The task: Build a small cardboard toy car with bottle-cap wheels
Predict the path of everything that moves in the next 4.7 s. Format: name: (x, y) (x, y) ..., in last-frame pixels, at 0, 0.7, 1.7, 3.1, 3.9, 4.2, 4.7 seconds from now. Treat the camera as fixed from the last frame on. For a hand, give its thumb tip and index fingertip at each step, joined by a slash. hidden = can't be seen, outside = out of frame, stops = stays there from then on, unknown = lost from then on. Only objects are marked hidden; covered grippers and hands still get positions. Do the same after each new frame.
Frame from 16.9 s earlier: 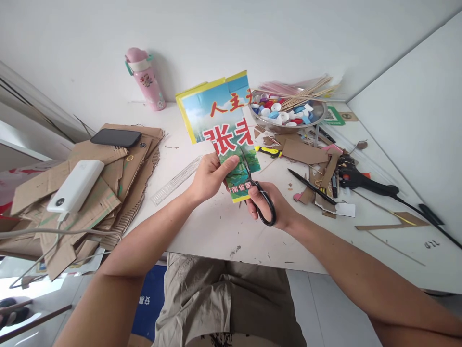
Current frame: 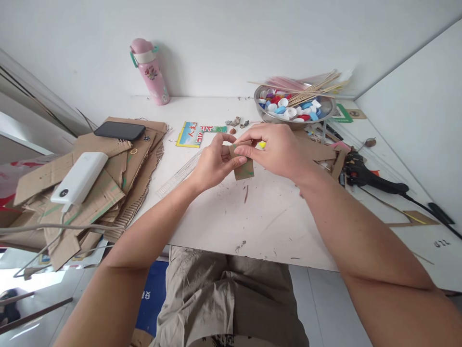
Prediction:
green printed cardboard strip with brown back: (243, 160) (243, 161) (245, 129) (237, 154) (239, 155) (242, 149) (241, 149)
left hand: (251, 158)/(233, 146) (246, 138)/(232, 165) (235, 151)/(227, 143) (224, 166)/(229, 148) (228, 163)/(222, 153) (233, 158)/(226, 152) (234, 158)/(226, 151)
right hand: (226, 147)/(231, 148) (230, 129)/(232, 149) (241, 130)/(236, 129) (239, 155)/(219, 154) (236, 159)/(220, 148) (234, 150)/(226, 148) (232, 149)/(229, 149)

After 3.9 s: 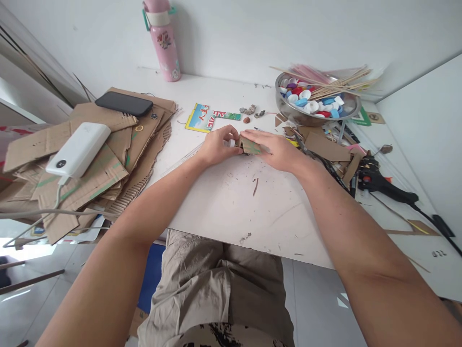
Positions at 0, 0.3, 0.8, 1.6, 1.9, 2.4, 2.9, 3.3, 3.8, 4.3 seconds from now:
green printed cardboard strip with brown back: (250, 146) (256, 139) (254, 139) (257, 129) (259, 129) (257, 136) (264, 146) stops
left hand: (238, 152)/(233, 141) (245, 147)/(238, 141) (246, 148)/(239, 140) (255, 130)/(243, 129) (258, 128)/(243, 127) (254, 134)/(241, 135) (266, 146)/(248, 142) (264, 145)/(246, 144) (261, 146)/(249, 145) (258, 142)/(239, 142)
right hand: (247, 149)/(231, 136) (247, 139)/(238, 136) (245, 138)/(242, 138) (238, 128)/(240, 118) (237, 129)/(244, 130) (241, 138)/(248, 136) (253, 147)/(267, 148) (254, 147)/(266, 150) (253, 146)/(265, 150) (255, 142)/(268, 148)

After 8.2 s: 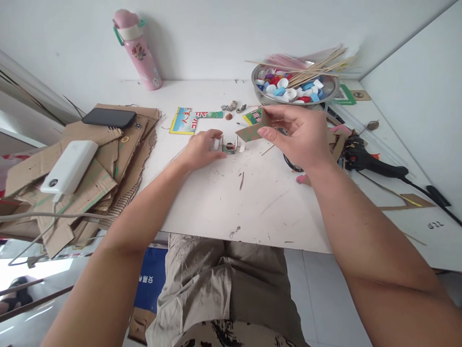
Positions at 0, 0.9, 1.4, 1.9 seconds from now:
green printed cardboard strip with brown back: (253, 124) (251, 135) (247, 140) (246, 140)
small cardboard car chassis with white bottle-cap wheels: (229, 147) (233, 137) stops
left hand: (225, 155)/(221, 138) (238, 142)/(235, 136) (236, 146)/(240, 142) (244, 138)/(237, 145)
right hand: (249, 131)/(249, 111) (240, 142)/(234, 125) stops

